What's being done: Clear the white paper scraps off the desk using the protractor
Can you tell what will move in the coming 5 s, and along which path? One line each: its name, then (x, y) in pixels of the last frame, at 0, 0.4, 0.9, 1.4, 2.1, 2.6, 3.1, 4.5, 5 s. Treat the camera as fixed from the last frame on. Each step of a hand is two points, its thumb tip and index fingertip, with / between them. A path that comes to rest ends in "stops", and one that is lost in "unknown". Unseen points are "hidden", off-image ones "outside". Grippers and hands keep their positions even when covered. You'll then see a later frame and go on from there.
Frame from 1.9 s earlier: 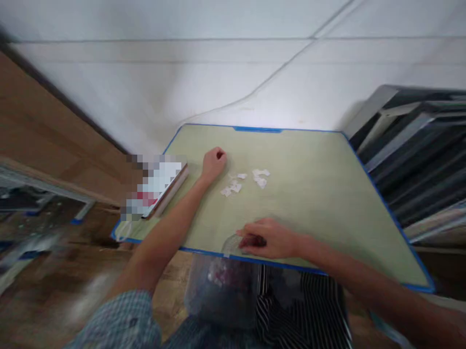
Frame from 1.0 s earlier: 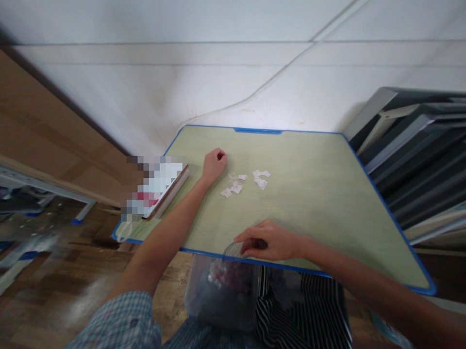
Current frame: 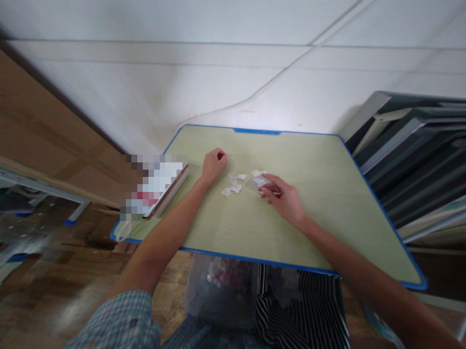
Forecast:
clear plastic protractor: (256, 185) (256, 186) (257, 190) (254, 187) (257, 189) (264, 192) (265, 192) (271, 196) (267, 195)
white paper scrap: (237, 189) (237, 189) (237, 189) (237, 189) (244, 189) (252, 196) (254, 197) (261, 204) (261, 204)
right hand: (261, 189)/(259, 175) (259, 192)/(254, 177) (262, 193)/(251, 182) (259, 197)/(248, 181) (266, 197)/(250, 187) (272, 197)/(258, 192) (270, 194)/(258, 190) (270, 195)/(264, 189) (266, 194)/(264, 188)

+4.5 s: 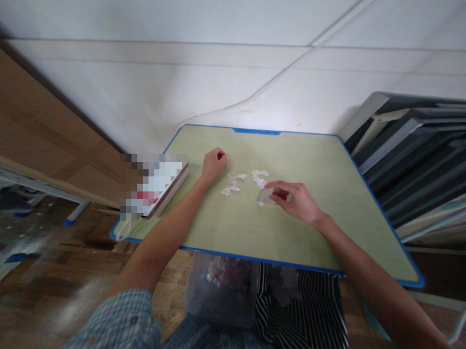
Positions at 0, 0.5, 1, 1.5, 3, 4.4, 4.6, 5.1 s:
clear plastic protractor: (271, 196) (266, 195) (271, 203) (280, 219) (295, 244) (305, 255) (304, 255) (285, 237)
white paper scrap: (261, 204) (261, 203) (267, 215) (279, 235) (294, 258) hidden hidden hidden
right hand: (270, 195)/(263, 188) (266, 193)/(264, 188) (269, 205)/(269, 203) (275, 221)/(285, 218) (291, 245)/(299, 235) (300, 261)/(308, 252) (300, 261)/(307, 250) (281, 243)/(289, 239)

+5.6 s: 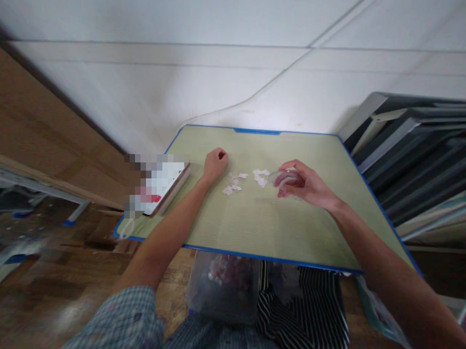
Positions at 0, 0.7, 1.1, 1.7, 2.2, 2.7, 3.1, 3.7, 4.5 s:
clear plastic protractor: (285, 178) (280, 179) (277, 182) (281, 186) (286, 193) (284, 194) (289, 199) (294, 213) (302, 218)
white paper scrap: (263, 185) (263, 185) (263, 185) (266, 191) (272, 200) (273, 203) (278, 211) (289, 229) (297, 237)
right hand: (279, 189)/(280, 172) (273, 184)/(272, 174) (273, 186)/(269, 177) (279, 191)/(272, 183) (286, 199)/(278, 193) (283, 200)/(275, 192) (289, 205)/(279, 199) (297, 220)/(284, 216) (304, 228)/(291, 221)

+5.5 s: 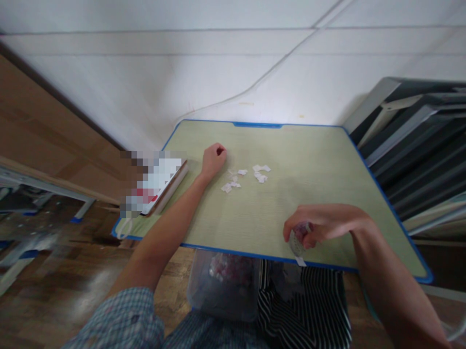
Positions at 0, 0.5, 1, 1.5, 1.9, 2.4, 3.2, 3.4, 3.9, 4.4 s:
clear plastic protractor: (299, 238) (299, 240) (299, 241) (299, 242) (291, 227) (279, 181) (279, 169) (279, 170) (284, 171) (289, 177)
white paper scrap: (267, 168) (267, 168) (267, 168) (267, 168) (267, 168) (267, 168) (267, 168) (267, 168) (270, 172) (274, 181)
right hand: (305, 250)/(287, 244) (304, 251)/(287, 246) (302, 253)/(286, 248) (305, 254)/(287, 247) (294, 238)/(278, 230) (276, 188)/(273, 176) (278, 173)/(275, 163) (278, 174)/(274, 164) (284, 175)/(277, 166) (287, 182)/(280, 173)

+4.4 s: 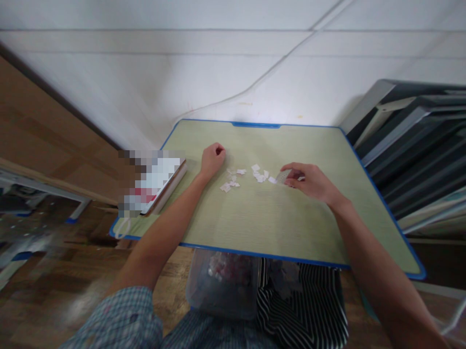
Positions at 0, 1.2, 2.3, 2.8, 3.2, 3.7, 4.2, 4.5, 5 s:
clear plastic protractor: (287, 176) (295, 212) (295, 210) (293, 212) (295, 222) (297, 227) (299, 223) (301, 222) (297, 227)
white paper scrap: (272, 180) (284, 227) (285, 227) (286, 231) (292, 243) (297, 249) stops
right hand: (285, 181)/(279, 173) (295, 219)/(284, 216) (296, 219)/(284, 211) (294, 222)/(283, 216) (300, 234)/(286, 226) (301, 239)/(288, 232) (304, 234)/(289, 227) (305, 232)/(291, 225) (301, 236)/(287, 229)

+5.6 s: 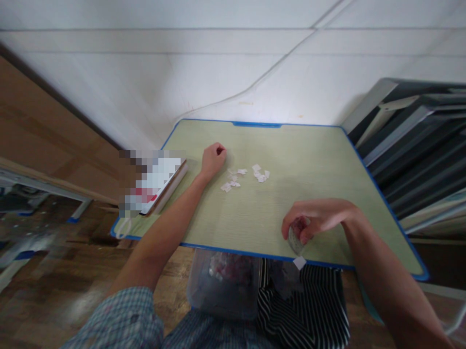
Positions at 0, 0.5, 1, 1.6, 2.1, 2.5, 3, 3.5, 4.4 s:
clear plastic protractor: (297, 238) (297, 239) (298, 243) (296, 243) (283, 213) (283, 175) (286, 167) (280, 172) (283, 175)
right hand: (300, 248)/(286, 242) (301, 250)/(286, 244) (303, 253)/(288, 248) (301, 254)/(285, 250) (284, 222)/(270, 212) (279, 183)/(276, 169) (281, 172)/(283, 161) (278, 175)/(276, 165) (281, 178)/(277, 169)

